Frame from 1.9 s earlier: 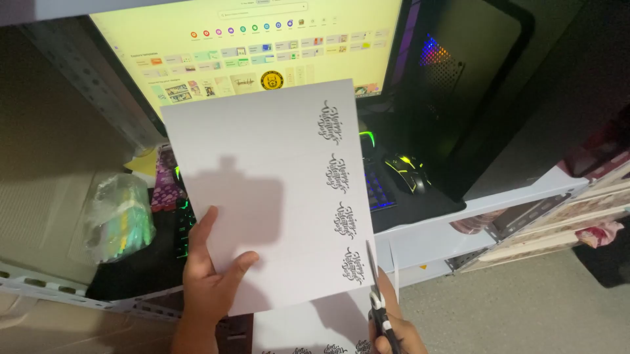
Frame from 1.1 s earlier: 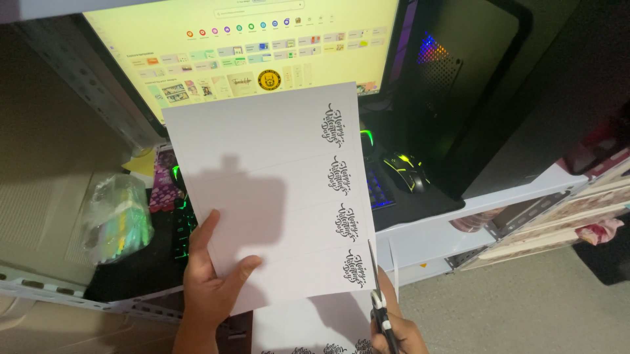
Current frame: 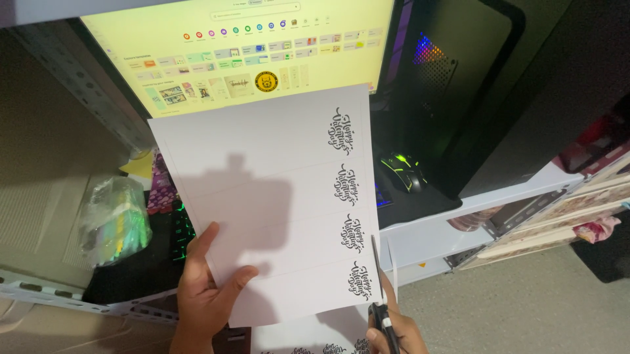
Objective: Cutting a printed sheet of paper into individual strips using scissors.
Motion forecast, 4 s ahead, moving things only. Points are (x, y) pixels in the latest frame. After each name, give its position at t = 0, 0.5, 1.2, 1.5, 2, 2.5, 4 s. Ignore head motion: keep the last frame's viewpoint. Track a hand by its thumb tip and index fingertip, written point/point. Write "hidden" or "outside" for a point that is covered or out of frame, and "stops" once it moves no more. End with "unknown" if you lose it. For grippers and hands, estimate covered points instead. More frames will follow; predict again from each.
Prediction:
white sheet printed with Valentine's greetings: (277, 205) (286, 214) (290, 217) (296, 224) (296, 225) (310, 234) (318, 262)
black-handled scissors: (381, 304) (387, 305) (391, 306) (395, 300) (396, 306) (405, 293) (404, 290)
left hand: (248, 271)/(215, 227) (252, 279)/(221, 235) (255, 283)/(224, 239) (257, 288)/(227, 243) (259, 290)/(226, 245) (269, 296)/(239, 250) (265, 290)/(262, 260)
right hand: (365, 322)/(376, 345) (373, 327)/(364, 301) (375, 323)/(373, 338) (374, 320)/(368, 321) (372, 317)/(375, 336) (385, 312)/(364, 293) (389, 323)/(388, 296)

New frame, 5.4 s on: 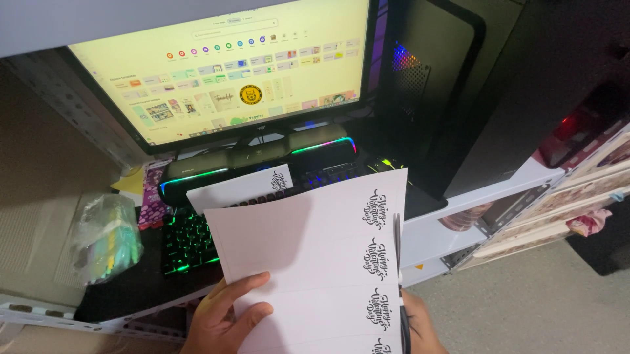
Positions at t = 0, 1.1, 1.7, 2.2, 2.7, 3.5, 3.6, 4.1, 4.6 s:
white sheet printed with Valentine's greetings: (315, 280) (321, 288) (326, 295) (325, 292) (317, 279) (316, 256) (323, 264) (314, 316) (323, 266)
black-handled scissors: (401, 287) (407, 279) (413, 276) (409, 269) (417, 245) (449, 241) (471, 241) (395, 241) (388, 240)
left hand: (266, 309)/(264, 280) (270, 315)/(269, 288) (274, 319)/(275, 292) (275, 316)/(276, 288) (272, 303)/(271, 273) (273, 277)/(267, 239) (270, 274)/(269, 232) (295, 284)/(325, 275) (282, 245)/(269, 210)
right hand: (378, 306)/(374, 316) (381, 302)/(367, 305) (389, 292)/(384, 294) (390, 288)/(383, 292) (399, 271)/(392, 268) (404, 267)/(407, 257) (421, 258)/(426, 250) (365, 290)/(378, 270) (368, 254)/(386, 253)

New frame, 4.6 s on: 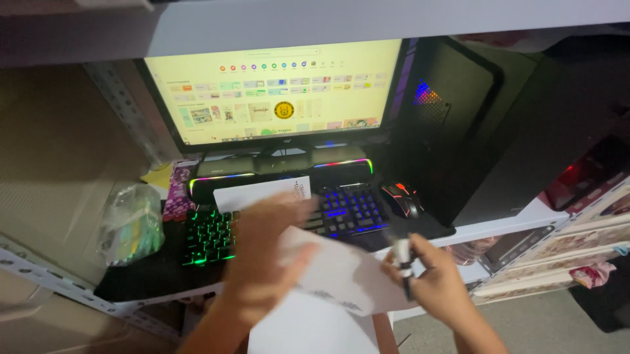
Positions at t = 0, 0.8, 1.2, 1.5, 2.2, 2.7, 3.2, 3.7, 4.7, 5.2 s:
white sheet printed with Valentine's greetings: (340, 273) (346, 241) (298, 217) (282, 200) stops
black-handled scissors: (403, 256) (452, 225) (415, 272) (393, 316) (382, 328) (381, 325) (380, 319) (380, 310) (380, 304) (379, 304)
left hand: (310, 245)/(307, 210) (303, 270)/(310, 251) (264, 264)/(265, 235) (251, 252)/(245, 225) (244, 252)/(240, 224) (246, 251)/(242, 225) stops
right hand: (383, 267)/(400, 268) (407, 244)/(423, 241) (391, 298)/(390, 292) (382, 331)/(373, 344) (376, 328)/outside (374, 327)/(370, 353) (371, 311)/(369, 347) (380, 336)/outside (380, 330)/(376, 353) (380, 331)/outside

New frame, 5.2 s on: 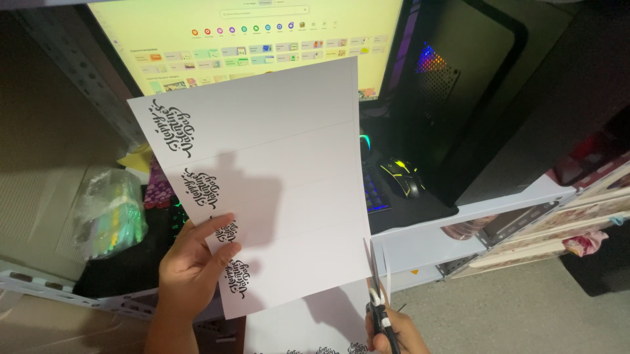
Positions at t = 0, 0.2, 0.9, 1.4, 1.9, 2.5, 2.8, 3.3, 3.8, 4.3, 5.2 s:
white sheet printed with Valentine's greetings: (268, 185) (267, 185) (267, 185) (280, 197) (283, 201) (289, 211) (280, 208) (293, 224) (293, 226) (294, 232) (302, 244)
black-handled scissors: (377, 297) (376, 295) (376, 295) (379, 298) (380, 300) (384, 308) (381, 305) (386, 301) (384, 301) (382, 299) (388, 300)
left hand: (233, 246)/(226, 219) (233, 245)/(228, 219) (232, 246)/(226, 219) (241, 253)/(236, 225) (242, 256)/(238, 228) (246, 263)/(245, 233) (240, 262)/(237, 234) (245, 273)/(244, 245) (246, 272)/(247, 244) (248, 274)/(249, 247) (253, 286)/(252, 257)
right hand: (379, 330)/(377, 348) (378, 328)/(376, 347) (377, 327)/(381, 345) (373, 326)/(370, 337) (377, 325)/(376, 341) (366, 325)/(371, 336) (364, 326)/(368, 336) (367, 322)/(371, 336) (365, 319)/(370, 340) (364, 319)/(367, 335) (368, 319)/(368, 333)

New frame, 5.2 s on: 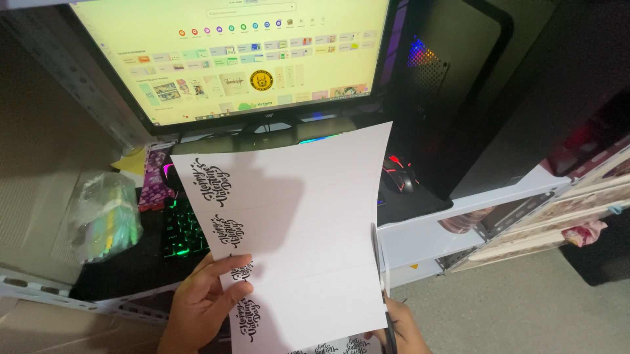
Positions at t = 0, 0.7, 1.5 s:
left hand: (247, 285)/(246, 256) (251, 291)/(255, 267) (260, 276)/(253, 242)
right hand: (365, 315)/(365, 328) (373, 321)/(377, 286) (364, 295)/(354, 271)

